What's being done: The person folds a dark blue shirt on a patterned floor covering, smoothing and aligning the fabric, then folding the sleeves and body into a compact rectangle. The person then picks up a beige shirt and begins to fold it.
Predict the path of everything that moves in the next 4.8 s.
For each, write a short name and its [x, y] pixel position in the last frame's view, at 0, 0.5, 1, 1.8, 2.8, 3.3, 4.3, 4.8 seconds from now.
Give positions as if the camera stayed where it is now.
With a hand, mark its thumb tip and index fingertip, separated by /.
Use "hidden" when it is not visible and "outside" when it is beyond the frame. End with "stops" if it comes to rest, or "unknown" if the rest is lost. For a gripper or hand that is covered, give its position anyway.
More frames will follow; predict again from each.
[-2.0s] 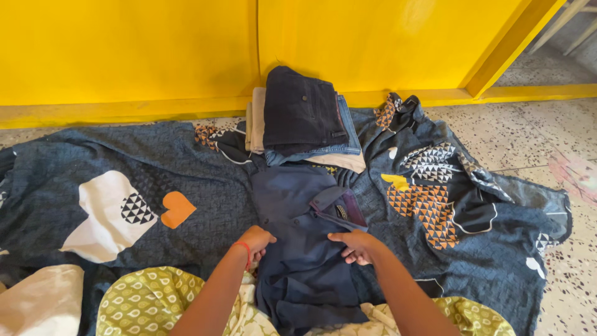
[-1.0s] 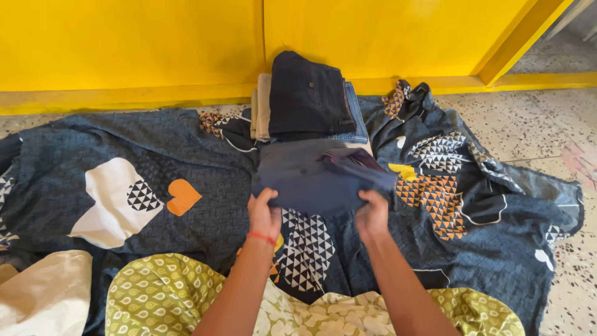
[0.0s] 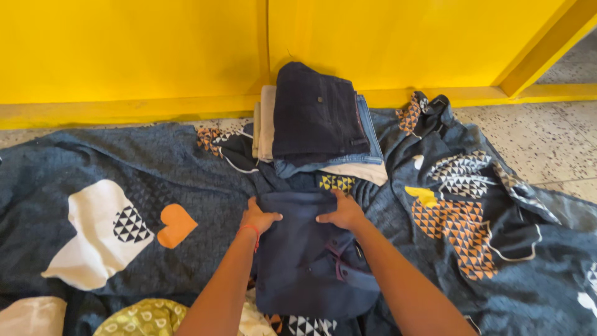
dark blue collared shirt: [310, 254] [314, 255] [306, 261] [315, 270] [286, 259] [174, 138] [165, 141] [171, 135]
left hand: [279, 216]/[252, 198] [270, 210]/[262, 213] [292, 237]/[283, 212] [280, 260]/[251, 238] [265, 244]/[250, 218] [162, 132]/[126, 112] [181, 184]/[142, 154] [181, 182]/[154, 155]
right hand: [319, 220]/[333, 188] [339, 217]/[346, 206] [311, 237]/[319, 212] [352, 266]/[380, 248] [336, 234]/[340, 219] [236, 126]/[257, 110] [204, 146]/[212, 115] [218, 133]/[216, 117]

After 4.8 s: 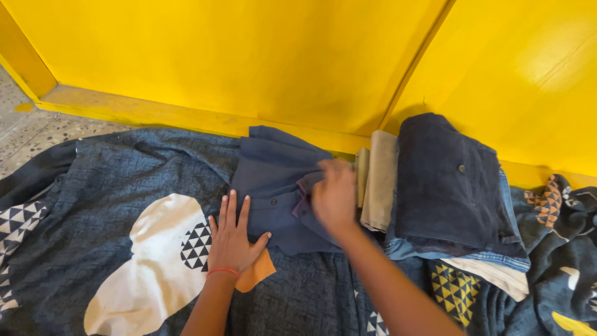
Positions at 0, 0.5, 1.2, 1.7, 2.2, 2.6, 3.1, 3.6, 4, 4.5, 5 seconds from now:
dark blue collared shirt: [287, 191] [300, 200] [339, 318] stops
left hand: [268, 235]/[245, 197] [269, 269]/[257, 224] outside outside unknown
right hand: [322, 184]/[323, 165] [307, 256]/[301, 219] outside outside outside outside/[594, 323] outside outside outside outside outside

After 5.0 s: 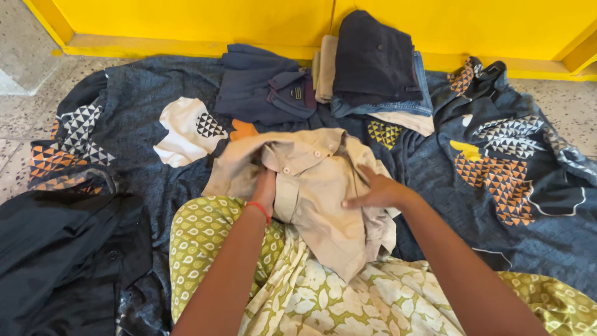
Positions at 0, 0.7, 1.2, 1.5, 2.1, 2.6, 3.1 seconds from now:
beige button-up shirt: [317, 191] [406, 123] [350, 157] [345, 156] [354, 164] [359, 167] [369, 170]
left hand: [271, 159]/[278, 156] [306, 152]/[322, 153] [295, 159]/[273, 149] [297, 178]/[280, 161] [294, 192]/[276, 172] [296, 197]/[285, 171] [315, 171]/[309, 160]
right hand: [346, 205]/[362, 162] [492, 121]/[511, 101] [373, 195]/[375, 177] [325, 214]/[321, 192] [404, 209]/[408, 193] [374, 206]/[377, 190] [364, 213]/[364, 196]

